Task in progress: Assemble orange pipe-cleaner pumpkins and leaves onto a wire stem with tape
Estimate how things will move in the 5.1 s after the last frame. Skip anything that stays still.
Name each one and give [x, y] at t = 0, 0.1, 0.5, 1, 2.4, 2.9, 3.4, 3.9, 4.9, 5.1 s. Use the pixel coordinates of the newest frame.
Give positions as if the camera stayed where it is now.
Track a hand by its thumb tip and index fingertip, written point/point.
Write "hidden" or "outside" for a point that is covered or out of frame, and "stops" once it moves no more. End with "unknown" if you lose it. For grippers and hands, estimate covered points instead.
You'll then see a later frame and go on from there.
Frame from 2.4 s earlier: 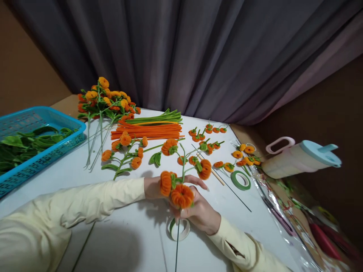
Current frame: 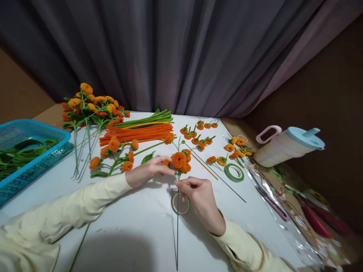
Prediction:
wire stem with orange pipe-cleaner pumpkins: [179, 178] [179, 178] [177, 179] [175, 181] [172, 181] [166, 181] [163, 182] [164, 182] [163, 187] [163, 187]
left hand: [177, 172]/[178, 168] [174, 168]/[173, 161] [175, 183]/[172, 178] [175, 186]/[180, 179] [159, 175]/[166, 179] [169, 182]/[168, 181] [169, 181]/[167, 176] [168, 179]/[169, 173] [169, 189]/[169, 181] [169, 190]/[169, 181]
right hand: [175, 181]/[178, 192] [175, 180]/[180, 192] [176, 183]/[179, 195] [177, 188]/[179, 201] [170, 185]/[174, 201] [164, 190]/[166, 199] [161, 189]/[164, 198] [163, 186]/[165, 200] [161, 193]/[168, 202] [160, 194]/[168, 206]

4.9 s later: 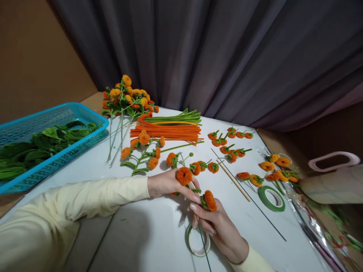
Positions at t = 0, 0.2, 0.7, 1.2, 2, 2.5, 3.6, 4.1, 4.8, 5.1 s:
wire stem with orange pipe-cleaner pumpkins: [192, 196] [191, 197] [196, 191] [200, 185] stops
left hand: [201, 202]/[199, 191] [201, 204]/[198, 192] [192, 192]/[203, 181] [186, 165]/[191, 174] [188, 165]/[188, 174] [188, 166]/[189, 174] [188, 166]/[189, 174] [187, 166]/[188, 171] [188, 167]/[197, 168] [188, 168]/[197, 168]
right hand: [189, 203]/[194, 214] [187, 204]/[193, 219] [193, 200]/[197, 211] [197, 188]/[196, 201] stops

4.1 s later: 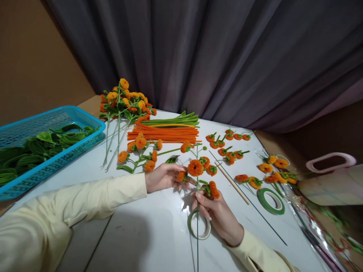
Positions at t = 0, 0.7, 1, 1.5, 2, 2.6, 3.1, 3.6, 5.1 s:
left hand: [184, 170]/[185, 174] [185, 170]/[195, 171] [185, 171]/[195, 172] [186, 172]/[193, 174] [187, 166]/[193, 175] [194, 172]/[198, 175] [192, 172]/[196, 174] [192, 172]/[196, 175] [185, 174]/[195, 173]
right hand: [195, 190]/[196, 203] [194, 191]/[197, 204] [194, 191]/[196, 204] [194, 190]/[196, 202] [193, 191]/[195, 206] [190, 193]/[190, 209] [190, 194]/[191, 210] [190, 193]/[191, 209] [191, 193]/[195, 208]

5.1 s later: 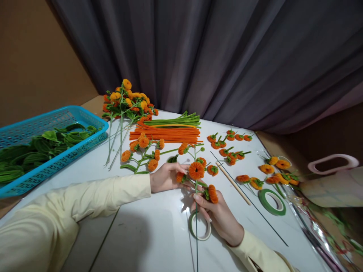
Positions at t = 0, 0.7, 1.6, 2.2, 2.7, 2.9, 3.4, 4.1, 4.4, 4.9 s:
wire stem with orange pipe-cleaner pumpkins: [196, 188] [213, 190] [204, 192] [207, 189] [208, 194] [207, 196] [207, 204] [213, 193] [210, 194] [209, 201]
pale green floral tape roll: [200, 225] [200, 225] [200, 225] [200, 225] [200, 225] [200, 225] [200, 225] [210, 221] [209, 225] [198, 223]
left hand: [186, 174]/[196, 173] [210, 183]/[203, 196] [196, 187]/[196, 187] [206, 191]/[208, 190] [199, 188]/[201, 188] [206, 193]/[207, 191] [212, 215]/[212, 211] [214, 190]/[207, 182] [215, 196]/[212, 204] [215, 201]/[209, 205]
right hand: [192, 192]/[197, 207] [206, 190]/[213, 203] [200, 188]/[205, 200] [204, 191]/[200, 200] [202, 196]/[203, 207] [201, 203]/[205, 216] [210, 222]/[196, 222] [208, 197]/[207, 208] [205, 199]/[202, 212] [205, 207]/[203, 220]

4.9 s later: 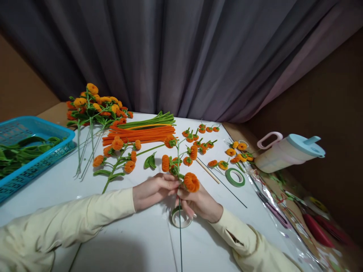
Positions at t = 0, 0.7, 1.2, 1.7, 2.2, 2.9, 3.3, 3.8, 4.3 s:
wire stem with orange pipe-cleaner pumpkins: [179, 185] [177, 182] [174, 182] [174, 178] [174, 182] [175, 184] [175, 185] stops
small orange pipe-cleaner pumpkin: [188, 161] [188, 161] [188, 161] [189, 160] [189, 168] [186, 169] [186, 171] [181, 171] [180, 173]
left hand: [183, 183]/[179, 189] [181, 182]/[186, 183] [178, 176]/[181, 178] [177, 176]/[180, 177] [178, 177]/[181, 176] [179, 178]/[181, 176] [179, 180]/[182, 174] [179, 181]/[182, 176] [179, 181]/[182, 178]
right hand: [175, 191]/[176, 202] [171, 185]/[171, 194] [177, 192]/[173, 190] [188, 161]/[185, 158] [196, 181]/[185, 168] [194, 183]/[183, 171] [194, 180]/[186, 170] [189, 178]/[180, 167] [188, 179]/[178, 168]

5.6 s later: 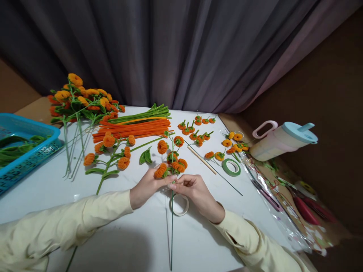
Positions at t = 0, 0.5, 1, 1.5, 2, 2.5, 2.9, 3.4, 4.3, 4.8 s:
wire stem with orange pipe-cleaner pumpkins: [172, 180] [175, 183] [182, 193] [179, 177] [179, 172] [177, 173] [176, 173] [179, 173] [176, 179] [179, 174]
pale green floral tape roll: [179, 204] [179, 204] [180, 202] [181, 201] [182, 199] [179, 199] [183, 197] [188, 195] [177, 204] [184, 198]
small orange pipe-cleaner pumpkin: [179, 166] [181, 171] [188, 195] [180, 163] [197, 158] [188, 153] [190, 168] [185, 163] [176, 171] [191, 158]
left hand: [178, 175]/[176, 172] [181, 182]/[179, 185] [187, 207]/[190, 184] [183, 175]/[184, 188] [183, 173]/[186, 179] [185, 173]/[184, 184] [181, 172]/[180, 175] [183, 174]/[186, 170] [183, 184]/[190, 180] [181, 174]/[184, 194]
right hand: [170, 185]/[175, 190] [177, 192]/[178, 199] [177, 217]/[181, 225] [176, 184]/[176, 194] [172, 183]/[176, 195] [175, 178]/[178, 192] [173, 179]/[178, 194] [177, 181]/[183, 189] [172, 193]/[172, 197] [174, 177]/[178, 189]

